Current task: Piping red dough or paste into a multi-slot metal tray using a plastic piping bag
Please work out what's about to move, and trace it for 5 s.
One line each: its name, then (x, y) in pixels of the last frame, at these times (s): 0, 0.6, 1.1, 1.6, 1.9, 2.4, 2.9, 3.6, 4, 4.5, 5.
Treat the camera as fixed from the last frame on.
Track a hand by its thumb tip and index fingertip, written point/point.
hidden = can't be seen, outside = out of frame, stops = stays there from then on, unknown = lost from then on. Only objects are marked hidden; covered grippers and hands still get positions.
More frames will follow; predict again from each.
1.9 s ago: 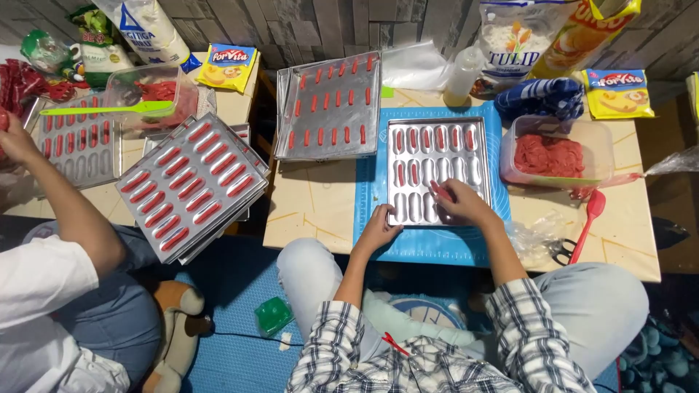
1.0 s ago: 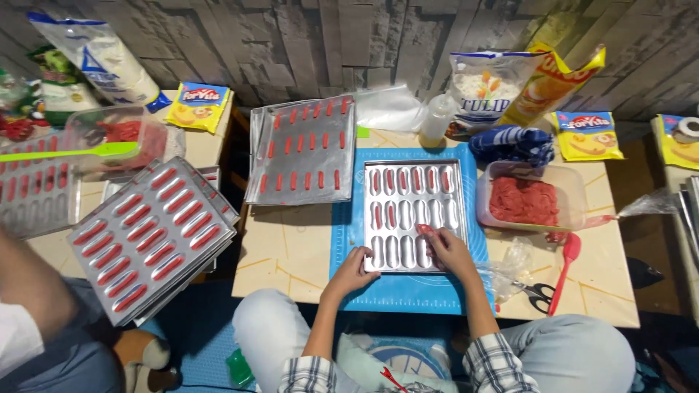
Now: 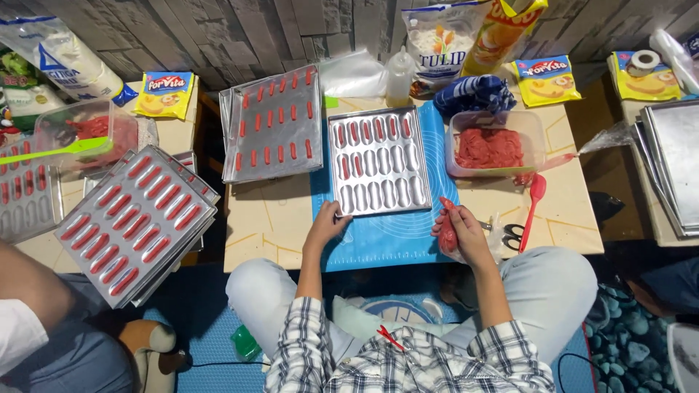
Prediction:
plastic piping bag with red dough: (449, 231) (409, 245) (365, 267) (376, 263) (376, 265) (381, 265) (380, 269) (372, 267) (370, 270) (380, 252) (376, 249)
green plastic dough scraper: hidden hidden hidden (496, 171) (497, 174) (436, 213) (406, 245) (407, 245) (392, 249) (374, 273) (376, 270)
left hand: (353, 218)/(338, 215) (411, 260)/(410, 245) (369, 271)/(370, 260) (373, 267)/(379, 255) (380, 275)/(384, 265) (387, 268)/(398, 266) (380, 276)/(389, 271) (372, 270)/(381, 270) (372, 269)/(379, 269) (391, 281)/(393, 276) (387, 282)/(390, 294)
right hand: (455, 209)/(445, 211) (417, 217)/(417, 215) (521, 174)/(512, 153) (491, 173)/(500, 170) (519, 178)/(518, 179) (453, 227)/(449, 216) (426, 257)/(417, 240) (419, 256)/(418, 240) (409, 263)/(406, 250) (394, 291)/(385, 268) (393, 276)/(381, 267)

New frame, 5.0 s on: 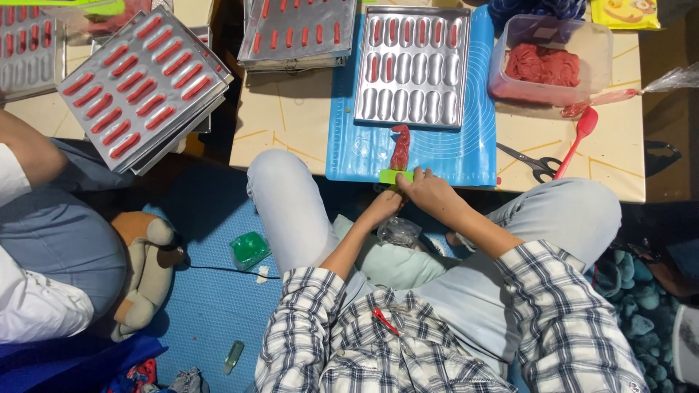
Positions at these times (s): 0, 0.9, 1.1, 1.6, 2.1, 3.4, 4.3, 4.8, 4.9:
plastic piping bag with red dough: (399, 159) (395, 158) (395, 155) (394, 154) (394, 150) (390, 161) (389, 157) (383, 156) (385, 150)
green plastic dough scraper: (396, 177) (392, 174) (390, 172) (390, 170) (388, 166) (394, 157) (570, 62) stops
left hand: (404, 194)/(406, 207) (404, 196)/(400, 206) (403, 198)/(399, 205) (405, 201)/(405, 204) (404, 200)/(406, 204) (400, 203)/(407, 208) (396, 204)/(406, 200) (389, 187)/(402, 174) (393, 172)/(406, 160)
right hand: (413, 186)/(403, 175) (402, 180)/(392, 167) (400, 179)/(391, 166) (401, 176)/(391, 164) (397, 170)/(388, 159) (422, 166)/(403, 155) (577, 70)/(589, 58) (589, 65)/(591, 64) (575, 63)/(572, 70)

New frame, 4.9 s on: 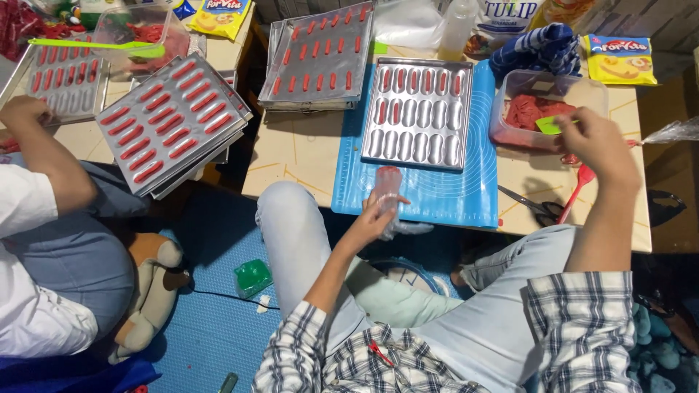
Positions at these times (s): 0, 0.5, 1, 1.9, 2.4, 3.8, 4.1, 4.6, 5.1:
multi-slot metal baking tray: (418, 114) (418, 114) (418, 114) (418, 114) (418, 114) (418, 126) (418, 126) (417, 126) (425, 132)
plastic piping bag with red dough: (387, 192) (424, 173) (443, 140) (437, 150) (436, 151) (441, 148) (440, 149) (480, 112) (483, 130)
left hand: (394, 214)/(407, 202) (416, 207)/(429, 201) (427, 213)/(426, 214) (406, 181)/(416, 176) (398, 181)/(404, 173) (380, 190)/(380, 191) (380, 189)/(380, 191) (380, 189)/(379, 190) (376, 171)/(380, 168)
right hand: (564, 122)/(562, 128) (423, 144)/(413, 153) (446, 139)/(444, 129) (437, 151)/(427, 147) (438, 151)/(425, 148) (437, 149)/(425, 142) (438, 147)/(426, 142) (476, 112)/(464, 92) (474, 133)/(476, 116)

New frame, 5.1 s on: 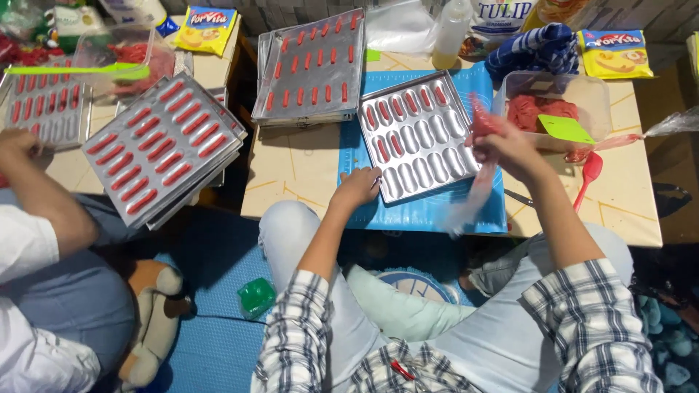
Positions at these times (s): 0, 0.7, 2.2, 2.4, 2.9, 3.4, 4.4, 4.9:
plastic piping bag with red dough: (485, 136) (420, 143) (415, 148) (415, 148) (415, 149) (415, 151) stops
left hand: (375, 182)/(379, 179) (384, 203)/(380, 191) stops
right hand: (476, 140)/(477, 123) (402, 140)/(423, 143) (407, 143)/(423, 149) (407, 144)/(422, 149) (410, 145)/(423, 152) (410, 149)/(425, 155) stops

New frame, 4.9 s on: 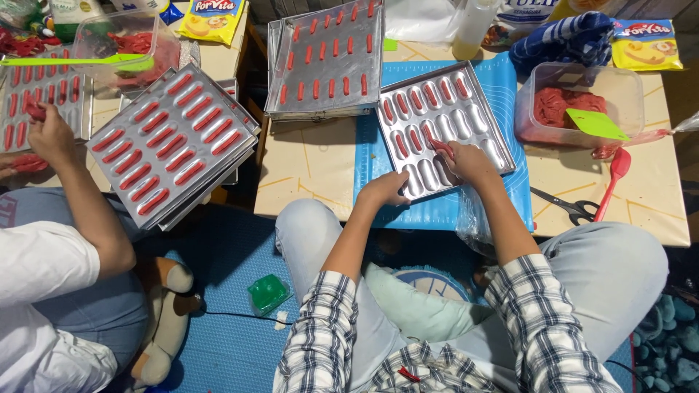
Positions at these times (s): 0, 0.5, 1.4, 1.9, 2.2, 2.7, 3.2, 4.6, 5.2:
plastic piping bag with red dough: (446, 152) (447, 153) (450, 153) (476, 151) (477, 131) (471, 137) (469, 139) (449, 131) (451, 135)
right hand: (441, 151)/(452, 157) (442, 154)/(453, 160) (439, 152)/(455, 164) (457, 148)/(464, 147) (455, 124)/(466, 112) (457, 119)/(471, 114) (451, 127)/(466, 133) (442, 126)/(457, 134) (446, 128)/(458, 138)

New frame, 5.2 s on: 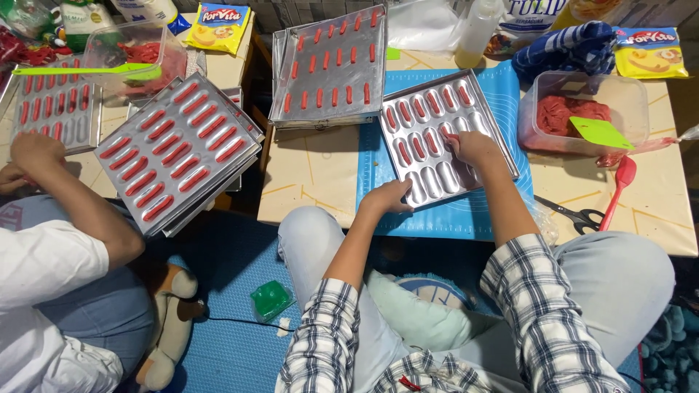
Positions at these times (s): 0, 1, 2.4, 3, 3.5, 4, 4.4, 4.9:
multi-slot metal baking tray: (446, 140) (447, 140) (446, 141) (442, 144) (440, 144) (439, 146) (441, 161) (443, 161)
plastic piping bag with red dough: (454, 143) (458, 149) (462, 155) (485, 150) (496, 134) (495, 133) (502, 133) (507, 129)
left hand: (413, 208)/(408, 195) (413, 209)/(407, 195) (414, 209)/(408, 196) (402, 211)/(398, 199) (395, 207)/(399, 192) (388, 191)/(394, 176) (406, 212)/(409, 201) (408, 211)/(411, 201)
right hand: (450, 137)/(461, 146) (454, 142)/(463, 153) (455, 154)/(464, 164) (477, 155)/(482, 148) (480, 140)/(491, 133) (488, 125)/(494, 142) (494, 121)/(497, 139) (496, 114)/(499, 135)

